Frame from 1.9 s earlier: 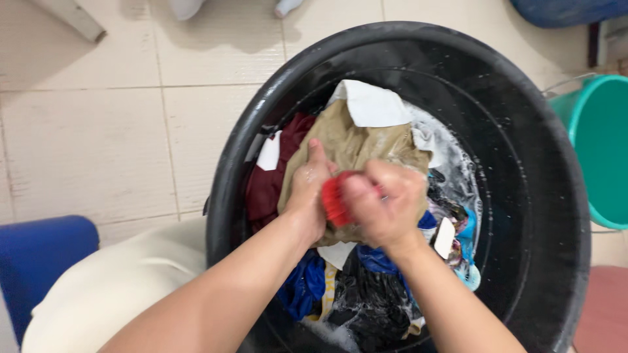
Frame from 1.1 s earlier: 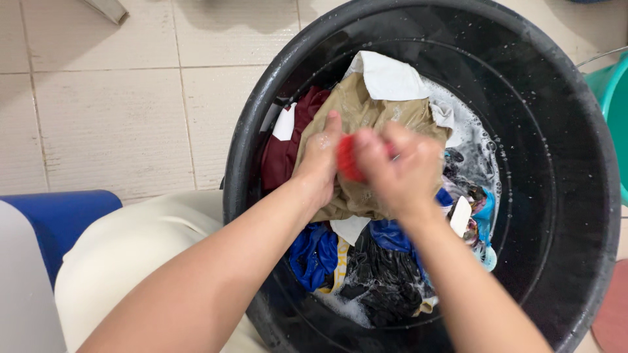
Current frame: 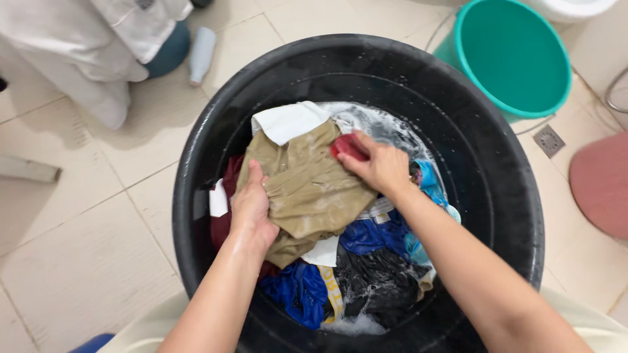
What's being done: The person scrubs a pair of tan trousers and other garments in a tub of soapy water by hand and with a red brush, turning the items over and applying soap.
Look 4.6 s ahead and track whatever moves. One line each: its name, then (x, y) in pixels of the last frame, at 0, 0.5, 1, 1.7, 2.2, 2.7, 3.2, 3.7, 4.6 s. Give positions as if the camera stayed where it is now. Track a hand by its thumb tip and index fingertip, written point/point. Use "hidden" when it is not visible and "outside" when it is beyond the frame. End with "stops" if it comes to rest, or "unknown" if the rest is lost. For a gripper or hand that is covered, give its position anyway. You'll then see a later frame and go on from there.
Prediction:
tan trousers: (306, 186) (308, 195) (312, 192) (319, 199) (535, 188) (351, 179) (380, 218) (371, 212) (429, 261)
red scrub brush: (349, 149) (342, 146) (287, 161) (441, 198) (510, 194) (467, 182) (427, 185) (424, 190) (461, 183)
left hand: (252, 164)/(271, 169) (247, 160)/(273, 167) (245, 167)/(266, 164) (337, 165)/(316, 160) unknown
right hand: (336, 156)/(352, 125) (327, 157)/(347, 126) (290, 174)/(306, 139) (438, 207)/(427, 185) (497, 212)/(479, 186) (438, 211)/(439, 183) (417, 208)/(410, 196) (432, 193)/(420, 207) (431, 238)/(430, 210)

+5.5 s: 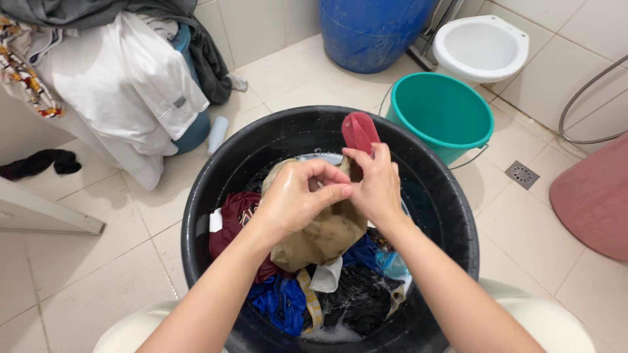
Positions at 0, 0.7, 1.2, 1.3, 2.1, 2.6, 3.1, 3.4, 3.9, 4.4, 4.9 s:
tan trousers: (319, 230) (306, 194) (303, 213) (303, 214) (301, 203) (313, 197) (303, 213) (307, 197) (297, 206) (300, 210) (302, 215)
red scrub brush: (360, 137) (399, 115) (350, 156) (345, 157) (335, 165) (255, 194) (286, 172) (263, 196) (333, 162) (297, 162) (289, 161)
left hand: (346, 190)/(341, 186) (251, 191)/(225, 185) (249, 204)/(251, 198) (251, 207)/(256, 203) (262, 193)/(268, 194) (238, 202)/(261, 209) (234, 206)/(254, 215) (235, 209)/(257, 213) (231, 205)/(255, 214) (236, 206)/(257, 218) (236, 206)/(256, 216)
right hand: (341, 179)/(345, 152) (394, 134)/(397, 131) (341, 171)/(345, 168) (336, 172)/(338, 169) (328, 166)/(337, 152) (256, 209)/(259, 176) (281, 180)/(283, 158) (265, 196)/(264, 170) (323, 163)/(338, 163) (283, 169)/(299, 161) (276, 164)/(292, 163)

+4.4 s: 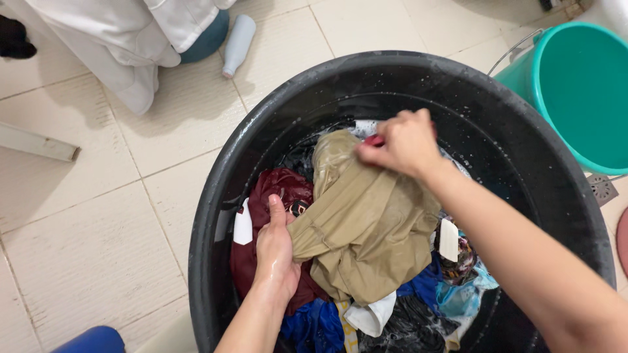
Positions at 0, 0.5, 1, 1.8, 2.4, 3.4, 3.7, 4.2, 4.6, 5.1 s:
tan trousers: (368, 224) (367, 228) (373, 230) (366, 230) (369, 232) (367, 223) (368, 227) (382, 233) outside (434, 304)
red scrub brush: (376, 143) (367, 143) (384, 169) (345, 167) (355, 152) (379, 140) (316, 195) (453, 168) stops
left hand: (272, 197)/(301, 218) (272, 194)/(298, 211) (282, 186)/(309, 212) (276, 187)/(304, 209) (284, 183)/(304, 211) (290, 184)/(299, 210) (289, 186)/(307, 208) (356, 213)/(342, 204) outside (366, 227)/(377, 233)
right hand: (353, 150)/(380, 143) (345, 143)/(371, 146) (377, 152)/(402, 167) (330, 161)/(354, 166) (340, 148)/(357, 158) (349, 143)/(373, 153) (309, 196)/(333, 196) (416, 175)/(405, 154) (469, 305)/(484, 288) outside

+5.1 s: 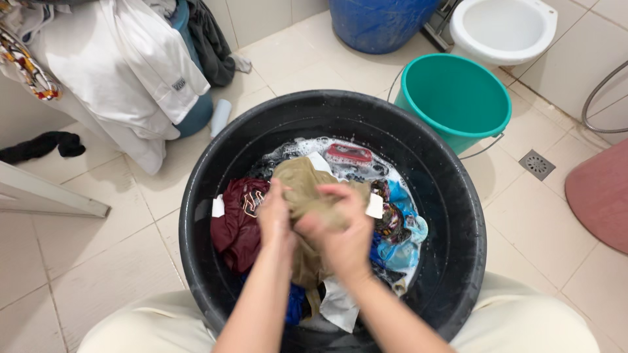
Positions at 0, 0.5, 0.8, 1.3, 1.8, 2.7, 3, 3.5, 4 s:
tan trousers: (309, 206) (311, 193) (329, 219) (325, 212) (317, 211) (305, 211) (303, 211) (330, 221) (315, 227)
left hand: (274, 179)/(289, 188) (308, 188)/(321, 192) (310, 187)/(329, 206) (339, 210)/(345, 213) (351, 201)/(352, 206) (369, 200)/(363, 201) (367, 194)/(357, 199) (312, 176)/(309, 173) (310, 173)/(313, 200)
right hand: (301, 219)/(315, 219) (313, 209)/(322, 226) (371, 171)/(386, 177) (371, 207)/(365, 204) (363, 213)/(357, 216) (371, 202)/(372, 199) (370, 201)/(366, 203) (397, 179)/(388, 185) (328, 194)/(325, 194)

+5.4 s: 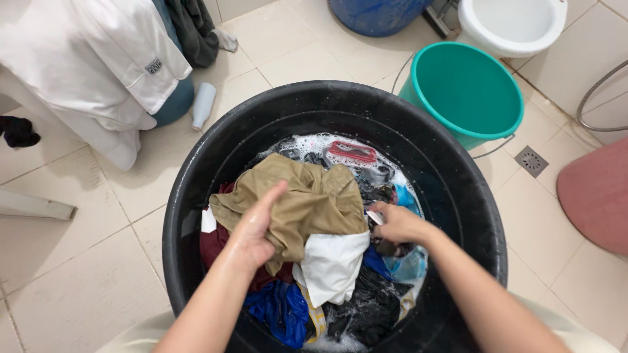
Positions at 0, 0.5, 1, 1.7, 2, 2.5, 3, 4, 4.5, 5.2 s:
tan trousers: (299, 206) (301, 192) (295, 195) (286, 202) (290, 204) (291, 195) (274, 211) (287, 201) (308, 187) (282, 188)
red scrub brush: (351, 152) (351, 152) (351, 152) (351, 152) (351, 152) (346, 156) (359, 191) (344, 149) (240, 185) (352, 137)
white soap bar: (375, 217) (388, 197) (349, 175) (379, 204) (391, 215) stops
left hand: (283, 182)/(295, 193) (267, 174)/(284, 175) (270, 173)/(295, 178) (275, 182)/(306, 178) (263, 178)/(277, 180) (253, 180)/(266, 184) (195, 178)/(213, 174) (245, 191)/(252, 195) (219, 181)/(245, 182) (210, 178)/(236, 178)
right hand: (377, 226)/(372, 204) (389, 190)/(386, 188) (356, 170)/(344, 170) (299, 158)/(295, 149) (369, 187)/(376, 184) (345, 164)/(353, 154) (336, 234)/(338, 201) (342, 163)/(351, 132) (253, 194)/(262, 152) (350, 148)/(358, 128)

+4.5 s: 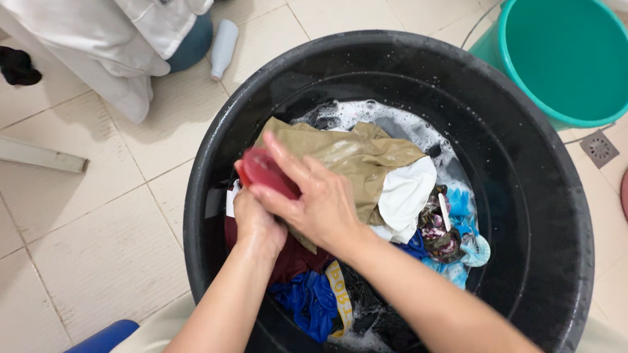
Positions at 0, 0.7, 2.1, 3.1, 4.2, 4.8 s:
tan trousers: (348, 172) (318, 173) (300, 184) (309, 185) (318, 178) (305, 183)
red scrub brush: (269, 175) (406, 105) (351, 152) (299, 158) (415, 137) (297, 153)
left hand: (238, 161)/(269, 159) (227, 158)/(259, 156) (242, 167)/(267, 159) (236, 157)/(264, 159) (210, 139)/(263, 136) (243, 157)/(275, 155)
right hand: (284, 184)/(299, 131) (399, 119)/(413, 93) (334, 145)/(363, 154) (286, 155)/(300, 159) (408, 132)/(426, 139) (290, 182)/(313, 128)

